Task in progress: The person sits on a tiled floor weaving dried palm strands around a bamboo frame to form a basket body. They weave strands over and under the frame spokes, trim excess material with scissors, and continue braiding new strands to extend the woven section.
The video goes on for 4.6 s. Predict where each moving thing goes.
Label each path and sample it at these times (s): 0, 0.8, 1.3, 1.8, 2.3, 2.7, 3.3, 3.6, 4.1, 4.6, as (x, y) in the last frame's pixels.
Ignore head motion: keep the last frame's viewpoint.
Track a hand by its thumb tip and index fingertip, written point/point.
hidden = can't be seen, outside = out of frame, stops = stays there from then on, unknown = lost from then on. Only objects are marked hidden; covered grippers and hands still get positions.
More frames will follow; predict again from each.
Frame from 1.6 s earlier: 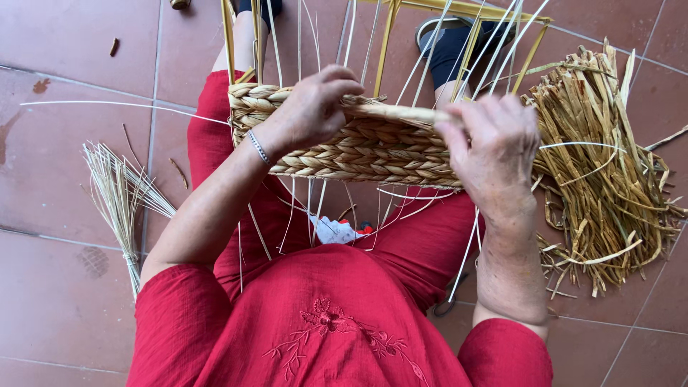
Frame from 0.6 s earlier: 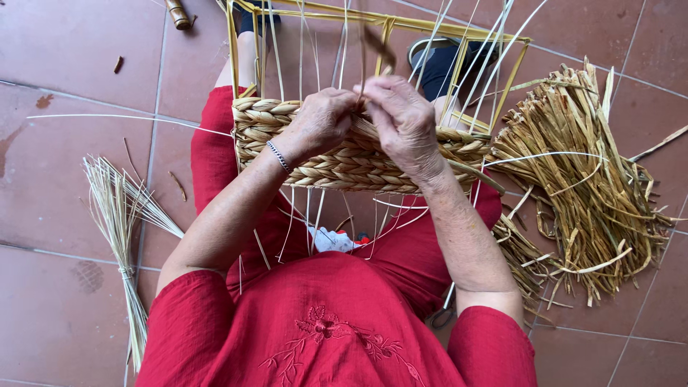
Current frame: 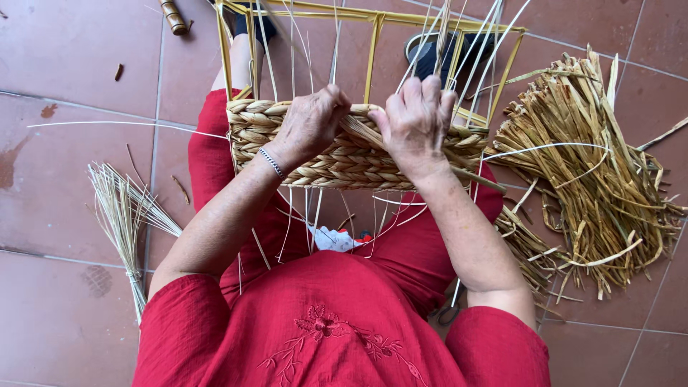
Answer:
partly woven basket on bamboo frame: (357, 129) (354, 131) (353, 131) (355, 128) (355, 133) (354, 134) (351, 134) (351, 131) (350, 130) (343, 130)
left hand: (348, 108)/(344, 101) (344, 113)/(364, 89) (360, 106)/(354, 101) (357, 92)/(357, 85) (360, 105)/(356, 101) (373, 102)/(361, 109) (362, 98)/(355, 71) (360, 66)/(354, 64) (343, 51)/(349, 55) (352, 72)/(350, 64)
right hand: (372, 116)/(393, 106) (395, 164)/(405, 150) (415, 89)/(425, 86) (375, 82)/(369, 70) (384, 72)/(385, 76) (428, 120)/(417, 126) (440, 142)/(427, 145) (418, 141)/(401, 140) (475, 174)/(458, 186) (536, 203)/(529, 196)

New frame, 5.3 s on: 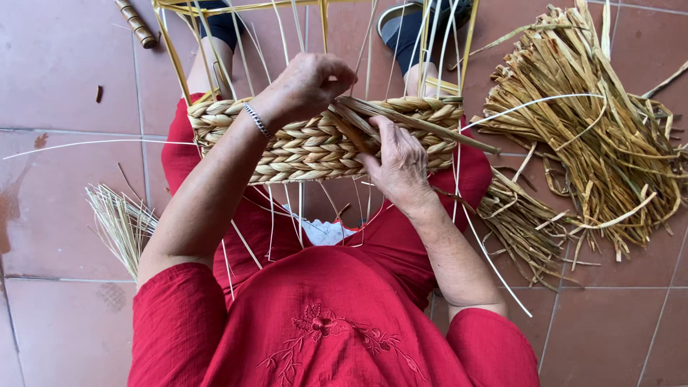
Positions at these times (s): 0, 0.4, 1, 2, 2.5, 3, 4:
left hand: (347, 86)/(353, 78) (347, 120)/(360, 85) (347, 100)/(342, 88) (362, 84)/(354, 38) (325, 99)/(326, 75) (343, 100)/(348, 88) (370, 87)/(365, 78)
right hand: (366, 154)/(375, 122) (400, 77)/(396, 73) (390, 92)/(397, 83) (417, 113)/(443, 113) (394, 131)/(406, 119) (418, 116)/(434, 107) (381, 97)/(375, 79)

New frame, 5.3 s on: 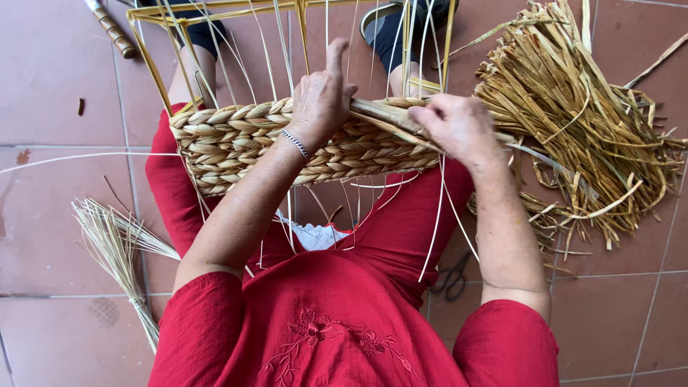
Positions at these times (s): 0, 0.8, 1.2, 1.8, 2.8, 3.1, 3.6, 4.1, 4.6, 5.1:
left hand: (351, 86)/(342, 55) (367, 91)/(381, 77) (374, 122)/(367, 103) (360, 107)/(359, 98) (368, 82)/(372, 78) (356, 93)/(375, 78) (380, 112)/(377, 101) (373, 76)/(374, 75) (368, 96)/(363, 90) (373, 85)/(373, 64)
right hand: (414, 113)/(428, 119) (427, 127)/(424, 113) (407, 72)/(414, 70) (376, 93)/(396, 83) (407, 134)/(427, 118) (430, 117)/(446, 109) (416, 50)/(433, 53) (444, 84)/(465, 73) (386, 89)/(413, 76) (416, 105)/(435, 100)

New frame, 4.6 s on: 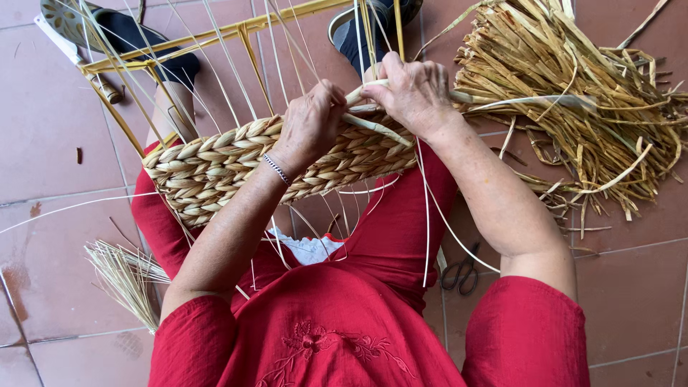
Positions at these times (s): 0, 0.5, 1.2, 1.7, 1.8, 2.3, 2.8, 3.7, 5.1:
partly woven basket on bamboo frame: (279, 140) (279, 140) (278, 140) (279, 139) (279, 139) (274, 140) (260, 142) (259, 143) (267, 143)
left hand: (344, 103)/(337, 97) (350, 90)/(345, 70) (359, 117)/(368, 81) (365, 99)/(364, 81) (359, 107)/(357, 92) (353, 108)/(348, 101) (338, 94)/(334, 74) (321, 110)/(317, 91) (342, 111)/(339, 103)
right hand: (361, 93)/(386, 75) (392, 104)/(411, 96) (385, 86)/(386, 78) (392, 86)/(395, 80) (382, 85)/(388, 78) (366, 95)/(388, 86) (436, 109)/(434, 125) (472, 66)/(475, 66) unknown

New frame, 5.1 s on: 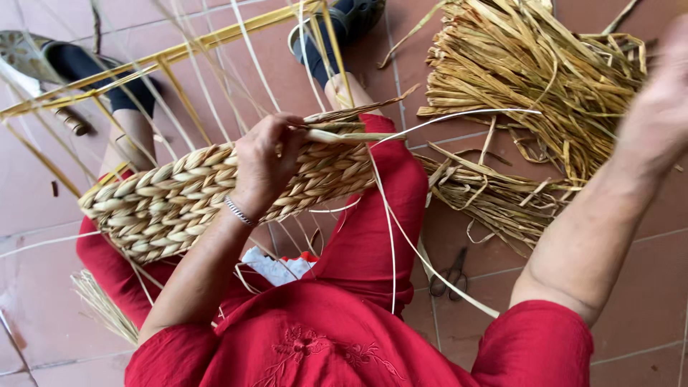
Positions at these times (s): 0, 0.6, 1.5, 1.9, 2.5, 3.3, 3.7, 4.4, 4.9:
long dried palm strand: hidden (342, 117) (370, 118) (377, 119) (412, 116) (428, 49) (423, 64) (418, 77) (409, 95)
left hand: (302, 129)/(297, 122) (314, 148)/(310, 141) (320, 97)/(321, 93) (339, 108)/(331, 98) (343, 103)/(332, 97) (335, 130)/(336, 112) (338, 99)/(334, 79) (326, 111)/(324, 95) (325, 125)/(324, 117)

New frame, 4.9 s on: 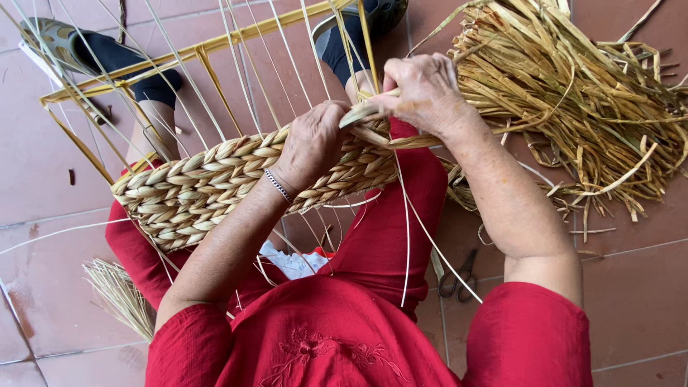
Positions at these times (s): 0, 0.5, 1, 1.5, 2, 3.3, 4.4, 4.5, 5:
long dried palm strand: (430, 95) (440, 97) (436, 113) (438, 105) (420, 103) hidden hidden hidden hidden
left hand: (346, 122)/(346, 113) (290, 56)/(282, 38) (351, 98)/(344, 73) (368, 124)/(367, 92) (345, 93)/(329, 73) (362, 95)/(364, 88) (357, 96)/(363, 81) (356, 95)/(365, 80) (344, 104)/(346, 79)
right hand: (368, 104)/(397, 95) (422, 98)/(423, 90) (405, 110)/(410, 106) (416, 104)/(427, 99) (383, 72)/(381, 55) (424, 70)/(414, 53) (542, 60)/(526, 52) (491, 58)/(472, 55) (398, 80)/(405, 76)

